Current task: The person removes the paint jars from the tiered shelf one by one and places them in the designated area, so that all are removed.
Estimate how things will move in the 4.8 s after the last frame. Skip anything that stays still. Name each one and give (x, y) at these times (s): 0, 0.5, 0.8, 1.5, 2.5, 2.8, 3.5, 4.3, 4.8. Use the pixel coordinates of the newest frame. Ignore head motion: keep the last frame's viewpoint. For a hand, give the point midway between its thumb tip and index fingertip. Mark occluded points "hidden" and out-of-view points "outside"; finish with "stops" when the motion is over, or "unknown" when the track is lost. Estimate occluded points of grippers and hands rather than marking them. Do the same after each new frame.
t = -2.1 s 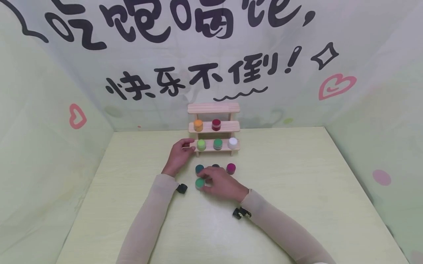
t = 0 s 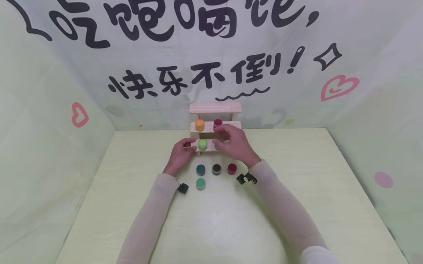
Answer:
dark red paint jar: (218, 123) (218, 124) (218, 123) (219, 125) (221, 138) (222, 142) (222, 159) (219, 178) (217, 182)
right hand: (214, 136) (217, 126) (216, 124) (217, 125) (220, 137) (220, 143) (219, 161) (218, 180) (217, 185)

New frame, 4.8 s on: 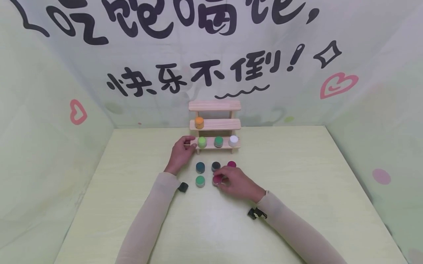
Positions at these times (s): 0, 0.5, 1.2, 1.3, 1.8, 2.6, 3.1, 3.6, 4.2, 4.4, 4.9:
orange paint jar: (199, 122) (199, 122) (199, 122) (199, 122) (199, 122) (199, 122) (199, 122) (199, 122) (205, 126) (207, 128) (213, 138)
right hand: (216, 183) (216, 180) (214, 169) (213, 167) (208, 153) (205, 129) (200, 122) (198, 121) (203, 125) (205, 129) (212, 138)

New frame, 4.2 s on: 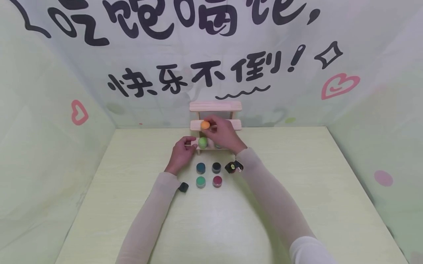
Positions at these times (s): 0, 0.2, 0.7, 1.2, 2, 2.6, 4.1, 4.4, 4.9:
orange paint jar: (206, 126) (207, 129) (213, 138) (222, 151) (231, 171) (234, 178) (235, 182) stops
right hand: (203, 126) (205, 129) (212, 139) (220, 151) (229, 172) (234, 180) (235, 178) (235, 171) (237, 159)

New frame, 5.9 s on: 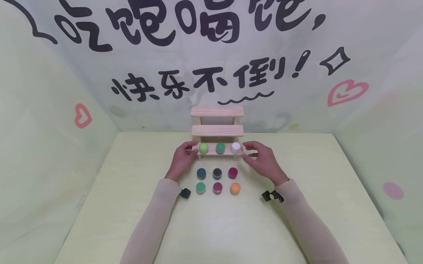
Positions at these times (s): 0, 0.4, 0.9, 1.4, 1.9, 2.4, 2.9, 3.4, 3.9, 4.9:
white paint jar: (236, 148) (236, 148) (236, 149) (236, 155) (232, 162) (229, 168) (220, 181) (210, 193) (203, 203) (201, 205)
right hand: (243, 150) (238, 146) (236, 149) (236, 155) (232, 162) (228, 169) (220, 183) (209, 196) (202, 205) (205, 196)

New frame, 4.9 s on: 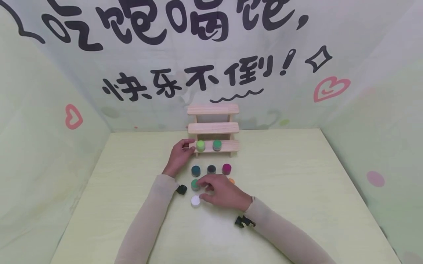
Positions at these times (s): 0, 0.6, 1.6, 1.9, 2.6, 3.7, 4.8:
green paint jar: (217, 145) (217, 145) (217, 146) (216, 145) (217, 146) (216, 159) (215, 183)
right hand: (199, 192) (207, 166) (218, 143) (217, 144) (216, 146) (215, 159) (215, 186)

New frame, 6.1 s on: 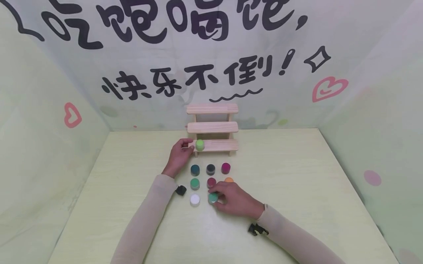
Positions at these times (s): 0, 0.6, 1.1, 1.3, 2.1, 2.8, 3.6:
right hand: (212, 200) (211, 195) (209, 184) (207, 176) (201, 150) (199, 144) (199, 145)

